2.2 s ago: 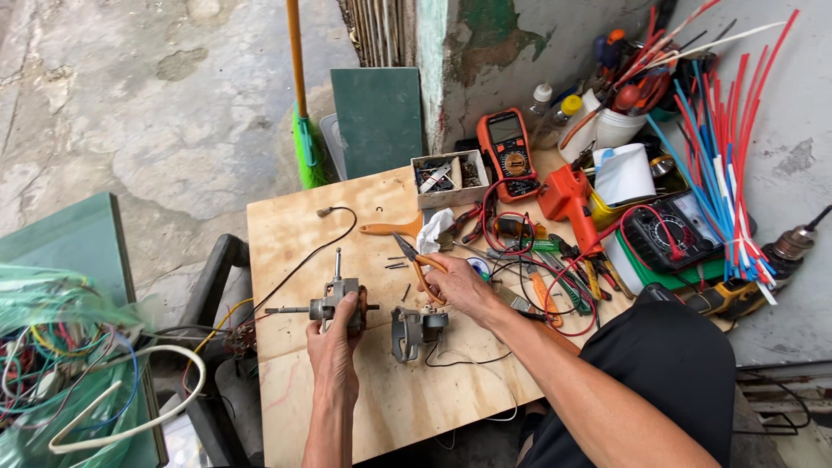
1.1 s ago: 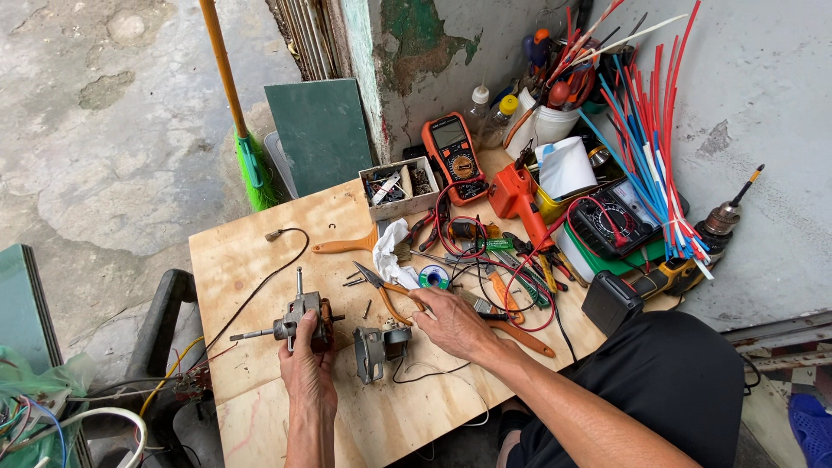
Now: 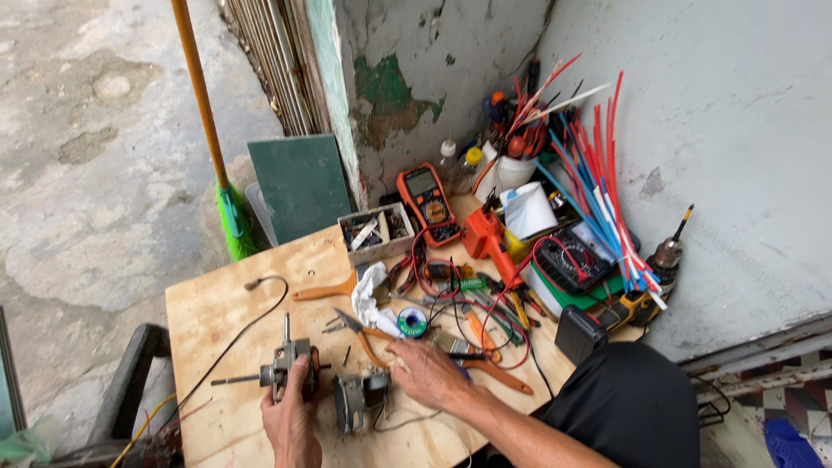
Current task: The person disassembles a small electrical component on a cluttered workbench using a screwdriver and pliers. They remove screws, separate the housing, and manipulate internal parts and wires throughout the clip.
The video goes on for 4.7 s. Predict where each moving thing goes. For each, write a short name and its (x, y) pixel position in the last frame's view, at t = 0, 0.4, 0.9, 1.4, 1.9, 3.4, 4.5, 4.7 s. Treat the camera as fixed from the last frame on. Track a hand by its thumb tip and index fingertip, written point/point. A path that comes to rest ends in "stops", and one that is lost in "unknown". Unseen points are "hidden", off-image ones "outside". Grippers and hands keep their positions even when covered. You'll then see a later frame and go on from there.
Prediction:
orange-handled knife: (477, 328) (477, 328) (477, 328) (477, 328) (477, 328) (468, 319) (466, 315) (482, 292)
left hand: (300, 357)/(282, 369) (312, 348)/(286, 370) (308, 350)/(282, 378) (310, 350)/(292, 368) stops
right hand: (391, 369)/(386, 349) (395, 371)/(390, 351) (393, 374)/(385, 353) (392, 377)/(384, 357) (399, 377)/(391, 360) (479, 343)/(484, 342) (472, 342)/(478, 324) (485, 298)/(487, 295)

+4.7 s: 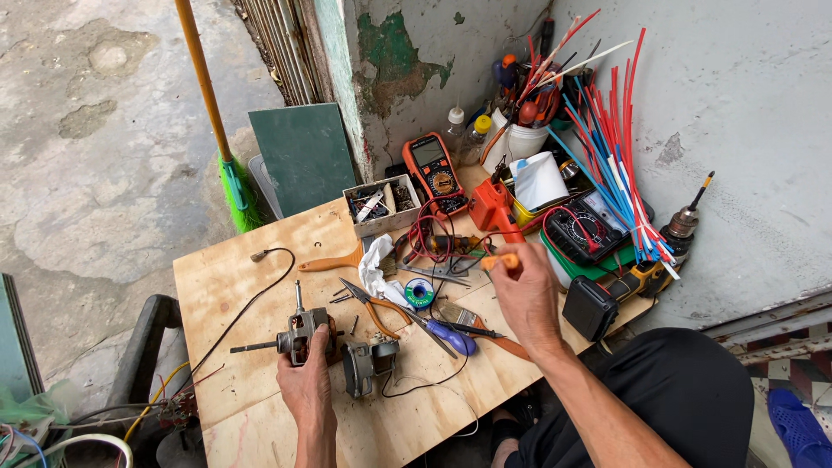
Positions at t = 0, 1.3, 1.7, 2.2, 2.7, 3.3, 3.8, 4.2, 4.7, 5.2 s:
orange-handled knife: (493, 263) (430, 274) (385, 254) (381, 248) (387, 246) (363, 287) (352, 320) (349, 322) (350, 321) (358, 315)
motor stator with copper windings: (324, 338) (320, 334) (318, 335) (318, 335) (332, 328) (298, 347) (297, 347) (300, 347) stops
motor front housing with rotor and shaft: (295, 339) (293, 336) (294, 336) (292, 338) (309, 324) (279, 333) (289, 326) (293, 326) (297, 323) (302, 321)
left hand: (321, 328)/(307, 339) (319, 325)/(308, 340) (316, 330)/(305, 340) (322, 326)/(306, 343) (347, 331)/(296, 331) (296, 341)/(285, 339) (296, 337)/(269, 350) (298, 336)/(277, 349) (302, 336)/(279, 346) (310, 335)/(281, 341)
right hand: (495, 269)/(497, 265) (443, 290)/(436, 282) (350, 248)/(346, 249) (347, 231)/(349, 232) (369, 219)/(362, 241) (373, 276)/(370, 277) (359, 325)/(346, 314) (358, 326)/(347, 320) (362, 324)/(347, 319) (377, 315)/(361, 305)

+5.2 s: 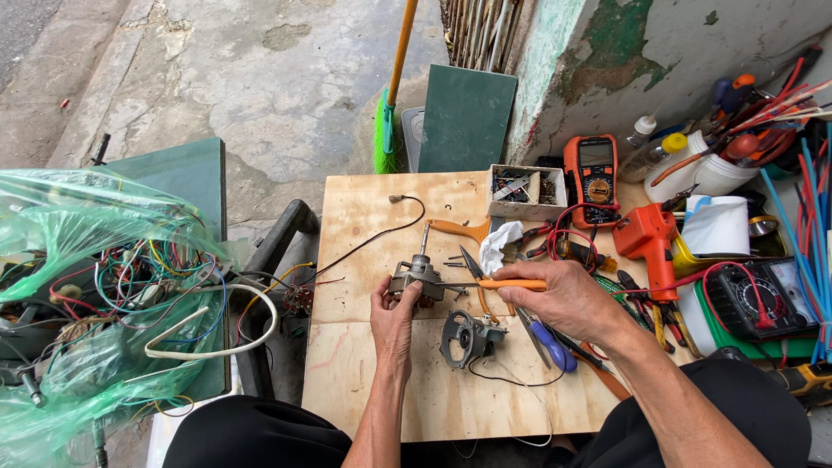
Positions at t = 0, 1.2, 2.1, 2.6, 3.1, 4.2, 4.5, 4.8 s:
orange-handled knife: (489, 283) (514, 285) (572, 299) (572, 299) (572, 299) (554, 303) (541, 279) (512, 305)
motor stator with copper windings: (415, 289) (414, 289) (459, 283) (461, 285) (459, 286) (409, 282) stops
motor front housing with rotor and shaft: (419, 269) (421, 269) (482, 265) (484, 267) (482, 268) (412, 258) stops
left hand: (424, 284)/(392, 279) (422, 280)/(392, 276) (464, 272)/(452, 255) (468, 276)/(461, 258) (460, 276)/(458, 264) (380, 267)/(418, 280) (382, 270)/(416, 285) (380, 273)/(413, 290)
right hand: (504, 291)/(492, 275) (518, 287)/(547, 317) (464, 267)/(464, 253) (466, 265)/(470, 261) (467, 262)/(472, 264) (564, 313)/(561, 298) (560, 301)/(552, 292) (518, 316)/(516, 302)

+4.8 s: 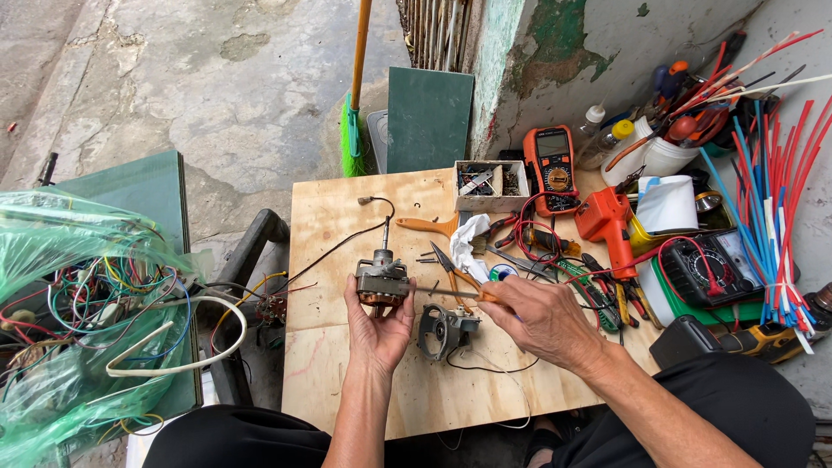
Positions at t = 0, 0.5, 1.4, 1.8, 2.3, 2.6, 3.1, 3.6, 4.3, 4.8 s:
orange-handled knife: (478, 296) (467, 297) (465, 297) (463, 296) (460, 296) (465, 300) (466, 301) (473, 303) (473, 303) (470, 309)
motor stator with copper windings: (382, 289) (388, 289) (394, 290) (398, 290) (396, 289) (400, 288) (404, 290) (398, 288) (387, 285) (387, 285)
motor front housing with rotor and shaft: (382, 264) (390, 264) (396, 264) stops
left hand: (350, 277)/(385, 292) (357, 274)/(384, 291) (364, 273)/(388, 292) (366, 273)/(390, 291) (365, 271)/(388, 288) (369, 270)/(394, 288) (374, 272)/(398, 286) (373, 271)/(389, 281) (384, 271)/(379, 268) (399, 274)/(367, 268)
right hand: (485, 306)/(483, 293) (468, 302)/(464, 296) (467, 302)/(461, 296) (469, 301)/(465, 295) (474, 301)/(455, 284) (467, 307)/(473, 302) (465, 301)/(491, 323) (470, 310)/(474, 304) (470, 305)/(476, 308) (473, 310)/(488, 320)

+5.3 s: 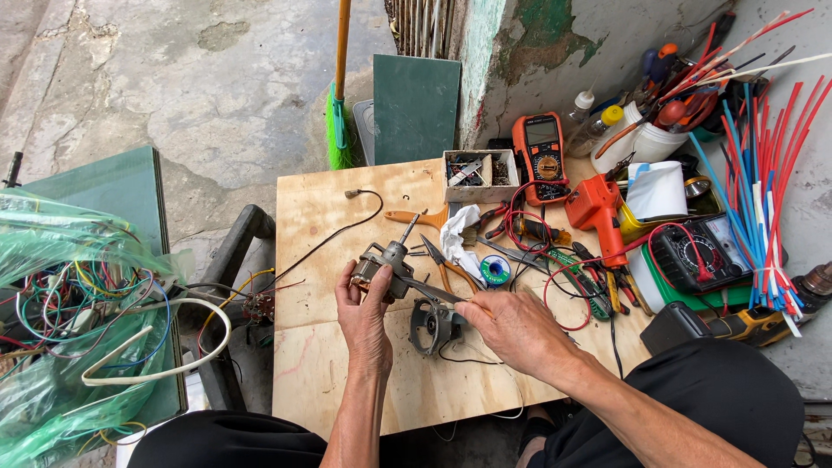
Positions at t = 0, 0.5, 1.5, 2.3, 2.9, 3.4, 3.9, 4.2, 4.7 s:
orange-handled knife: (459, 302) (463, 293) (530, 274) stops
motor stator with copper windings: (378, 279) (380, 276) (372, 282) (374, 287) (376, 284) (397, 284) (401, 287) (397, 292) (390, 302)
motor front housing with rotor and shaft: (391, 256) (393, 248) (381, 256) (381, 263) (385, 260) (413, 256) (423, 257) (428, 259) (434, 254)
motor rear housing with wires: (435, 326) (435, 326) (435, 328) (411, 194) stops
left hand: (392, 269)/(354, 264) (389, 262)/(358, 260) (372, 265)/(360, 276) (365, 276)/(361, 285) (369, 274)/(365, 278) (391, 275)/(384, 272) (396, 278)/(392, 266) (393, 280)/(392, 275) (390, 287)/(388, 282)
right hand: (461, 303)/(483, 327) (467, 301)/(475, 327) (462, 346)/(444, 293) (412, 211)/(426, 184) (415, 217)/(423, 173) (401, 257)/(400, 262) (413, 253)/(421, 259) (420, 250)/(423, 257) (435, 236)/(434, 241)

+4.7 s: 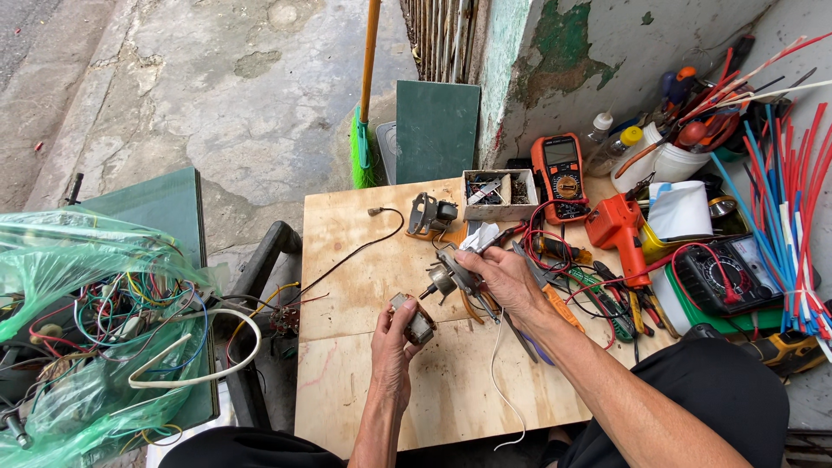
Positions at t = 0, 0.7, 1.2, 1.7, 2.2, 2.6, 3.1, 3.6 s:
motor stator with copper windings: (412, 320) (426, 330) (389, 336) (403, 331) (436, 313) (453, 312) (438, 322) (440, 326)
motor front housing with rotor and shaft: (455, 273) (442, 268) (385, 240) (364, 226) (372, 221) stops
left hand: (412, 305)/(410, 300) (428, 313)/(405, 290) (383, 318)/(363, 317) (398, 314)/(382, 314) (430, 304)/(422, 300) (438, 304)/(430, 301) (431, 328)/(418, 317) (434, 328)/(416, 320)
right hand: (456, 256)/(455, 260) (442, 256)/(450, 257) (386, 226)/(396, 236) (362, 215)/(386, 222) (455, 279)/(451, 275) (467, 322)/(463, 300) (464, 309)/(453, 320) (464, 318)/(457, 315)

